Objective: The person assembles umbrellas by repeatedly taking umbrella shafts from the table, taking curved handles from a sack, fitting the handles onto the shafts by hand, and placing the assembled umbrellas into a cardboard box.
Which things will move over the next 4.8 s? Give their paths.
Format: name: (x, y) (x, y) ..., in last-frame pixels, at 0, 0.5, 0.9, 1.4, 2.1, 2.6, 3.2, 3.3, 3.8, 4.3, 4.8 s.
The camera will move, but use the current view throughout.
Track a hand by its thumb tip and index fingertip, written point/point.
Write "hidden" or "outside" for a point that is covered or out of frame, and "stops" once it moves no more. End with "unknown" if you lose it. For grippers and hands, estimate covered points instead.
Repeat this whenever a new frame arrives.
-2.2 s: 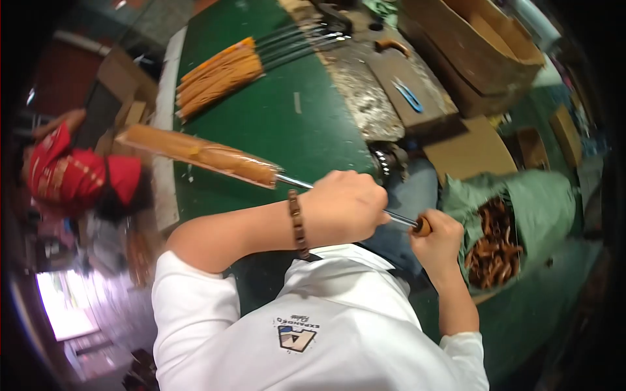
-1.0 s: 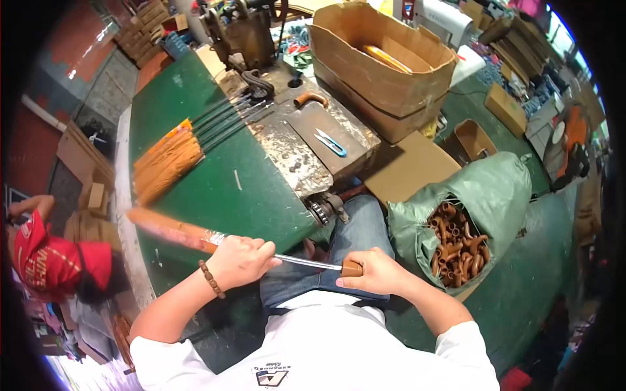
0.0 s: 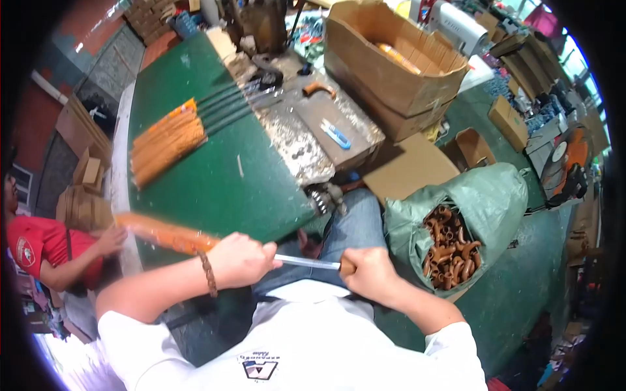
orange sleeved umbrella with brown handle: (196, 242) (176, 182) (212, 203) (239, 211) (366, 70) (389, 58) (389, 58) (389, 58) hidden hidden hidden
orange sleeved umbrella shaft: (182, 150) (182, 150) (182, 150) (182, 150) (182, 150) (182, 150) (182, 150) (189, 155) (214, 200) (219, 223) (233, 232)
brown curved handle: hidden hidden hidden hidden hidden hidden hidden hidden hidden (460, 237) (419, 228)
left hand: (274, 262)/(257, 258) (245, 194)/(238, 185) (285, 216)/(273, 223) (311, 233)/(307, 236) (330, 275)/(337, 244) (281, 191)/(279, 172) (241, 125)/(236, 122) (242, 128)/(238, 127) (268, 186)/(266, 183) (280, 216)/(277, 212) (309, 235)/(308, 231)
right hand: (348, 268)/(351, 267) (364, 247)/(370, 243) (333, 259)/(336, 252) (324, 259)/(328, 255) (423, 147)/(423, 141) (440, 161)/(447, 153) (430, 248)/(437, 246) (433, 254)/(437, 252) (431, 265)/(433, 255) (453, 237)/(452, 237) (404, 226)/(414, 231)

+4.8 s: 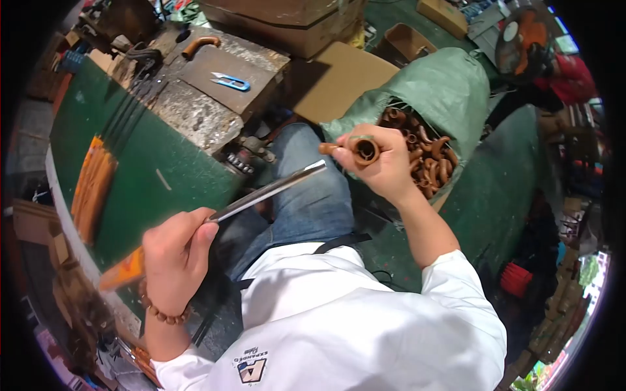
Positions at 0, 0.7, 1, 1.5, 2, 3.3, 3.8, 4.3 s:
orange sleeved umbrella shaft: (135, 266) (115, 277) (125, 249) (136, 233) (125, 234) (230, 10) outside outside
brown curved handle: (360, 150) (355, 177) (336, 177) (345, 172) (323, 171) (315, 31) hidden hidden
left hand: (212, 224)/(211, 219) (238, 233)/(233, 229) (252, 210)/(245, 205) (184, 216)/(175, 211) (166, 208)/(159, 217) (272, 230)/(253, 181) (164, 157)/(150, 138) (140, 141)/(133, 138)
right hand: (339, 154)/(354, 156) (339, 177)/(345, 172) (337, 176)/(333, 172) (341, 177)/(339, 169) (320, 179)/(319, 172) (312, 50)/(303, 40) (371, 32)/(373, 23) (398, 150)/(400, 146)

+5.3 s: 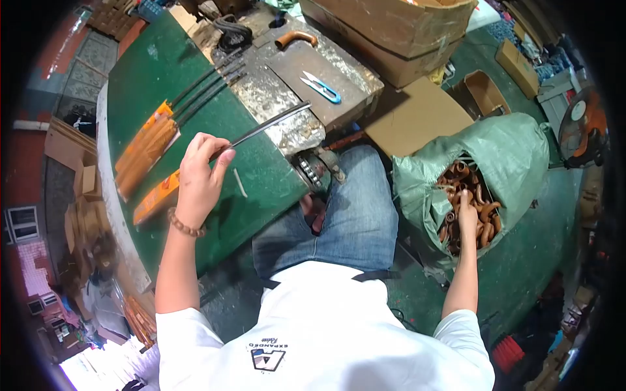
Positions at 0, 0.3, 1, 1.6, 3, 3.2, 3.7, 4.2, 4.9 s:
orange sleeved umbrella shaft: (168, 188) (171, 207) (178, 250) (157, 262) (165, 175) (188, 181) (239, 154) outside outside
brown curved handle: hidden hidden (413, 218) (404, 221) (406, 201) (371, 205) (417, 66) outside hidden
left hand: (231, 150)/(229, 144) (240, 184)/(241, 178) (286, 243)/(294, 232) (288, 252)/(296, 240) (235, 172)/(222, 180) (265, 179)/(250, 189) (345, 217)/(363, 188) (311, 236)/(313, 212) (202, 117)/(198, 108)
right hand: (461, 193)/(457, 213) (471, 192)/(469, 194) (390, 222)/(401, 216) (387, 229)/(397, 223) (403, 209)/(405, 204) (370, 212)/(374, 209) (345, 192)/(339, 182) outside (483, 167)/(486, 164)

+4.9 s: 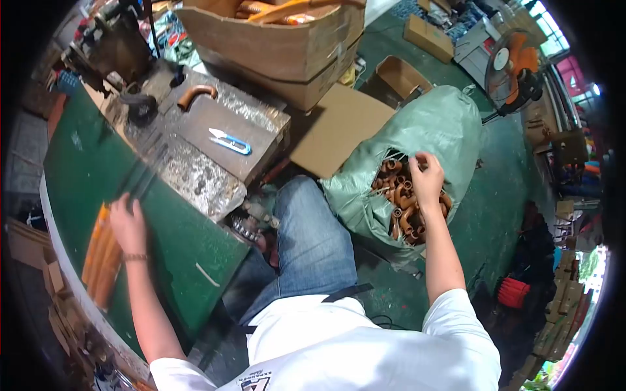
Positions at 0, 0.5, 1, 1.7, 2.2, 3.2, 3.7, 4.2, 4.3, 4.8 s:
orange sleeved umbrella shaft: (293, 8) (279, 9) outside hidden hidden hidden hidden hidden hidden hidden
orange sleeved umbrella shaft: (112, 262) (112, 262) (112, 262) (121, 260) (152, 292) (167, 334) (165, 353) (154, 368) (151, 369) (152, 338)
brown curved handle: hidden hidden hidden hidden (393, 166) (341, 219) (318, 267) (317, 275) (314, 275) (295, 259)
left hand: (133, 204)/(127, 196) (127, 220)/(122, 215) (128, 220)/(124, 216) (147, 202)/(145, 202) (170, 234)/(168, 227) (219, 297)/(213, 292) (236, 317)/(231, 315) (241, 324)/(236, 325) (238, 323)/(234, 324) (245, 295)/(237, 286)
right hand: (412, 159)/(416, 155) outside outside (392, 203)/(397, 198) (392, 170)/(399, 160) (326, 233)/(333, 227) (295, 274)/(309, 271) (301, 279)/(311, 279) (302, 276)/(313, 277) (298, 261)/(303, 259)

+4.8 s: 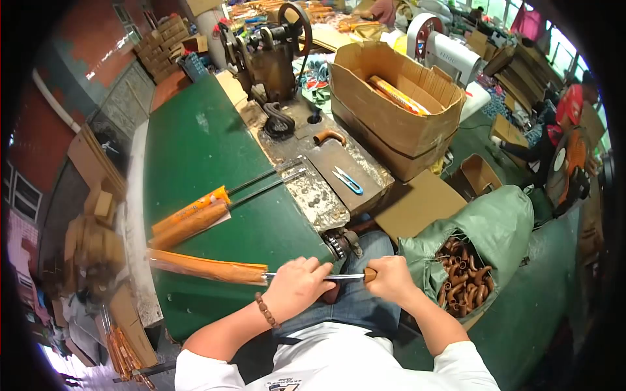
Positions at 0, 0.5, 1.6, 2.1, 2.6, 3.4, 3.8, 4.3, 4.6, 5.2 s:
orange sleeved umbrella shaft: (235, 272) (246, 278) (385, 80) hidden hidden hidden hidden hidden hidden hidden
orange sleeved umbrella shaft: (203, 219) (203, 219) (203, 219) (208, 226) (214, 248) (229, 276) (224, 285) (206, 281) (202, 275) (214, 264)
brown curved handle: (371, 275) (342, 288) (430, 96) hidden hidden hidden hidden hidden hidden hidden
brown curved handle: hidden hidden hidden hidden hidden (470, 254) (403, 269) (399, 280) (385, 285) (392, 279)
left hand: (326, 283)/(324, 272) (306, 280)/(297, 283) (325, 298)/(317, 272) (269, 203)/(267, 191) (282, 225)/(276, 223) (305, 275)/(302, 268) (317, 287)/(316, 283) (332, 290)/(330, 287) (337, 291)/(331, 291) (276, 272)/(271, 262)
right hand: (372, 278)/(377, 276) (347, 288)/(353, 289) (444, 97)/(450, 83) (446, 284)/(446, 284) (444, 288)/(447, 282) (468, 246)/(468, 249) (386, 266)/(396, 268) (386, 274)/(394, 277) (379, 283)/(384, 284) (389, 281)/(392, 282)

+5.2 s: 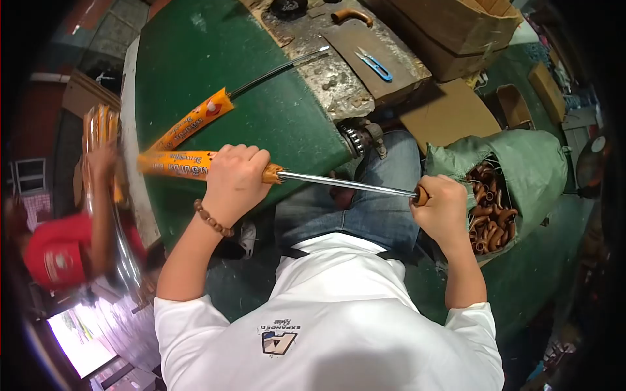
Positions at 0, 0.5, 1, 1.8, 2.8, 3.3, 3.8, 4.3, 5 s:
orange sleeved umbrella shaft: (201, 165) (246, 179) (297, 73) outside hidden hidden hidden hidden hidden
orange sleeved umbrella shaft: (199, 115) (199, 115) (199, 115) (199, 115) (207, 151) (212, 159) (208, 177) (188, 173) (252, 160)
brown curved handle: (422, 195) (343, 192) (415, 124) hidden hidden hidden hidden hidden hidden
brown curved handle: hidden hidden hidden hidden hidden (508, 183) (460, 196) (450, 206) (431, 191)
left hand: (276, 170)/(269, 157) (328, 187)/(322, 186) (357, 243)/(370, 185) (289, 130)/(288, 108) (294, 137)/(292, 130) (312, 155)/(312, 150) (363, 195)/(364, 191) (365, 197)/(364, 194) (363, 184)/(363, 169)
right hand: (418, 197)/(422, 200) (346, 195)/(349, 194) (410, 141)/(408, 134) (495, 177)/(499, 173) (486, 194)/(481, 203) (503, 184)/(505, 178) (436, 187)/(449, 191) (437, 198)/(446, 199) (431, 192)/(435, 196)

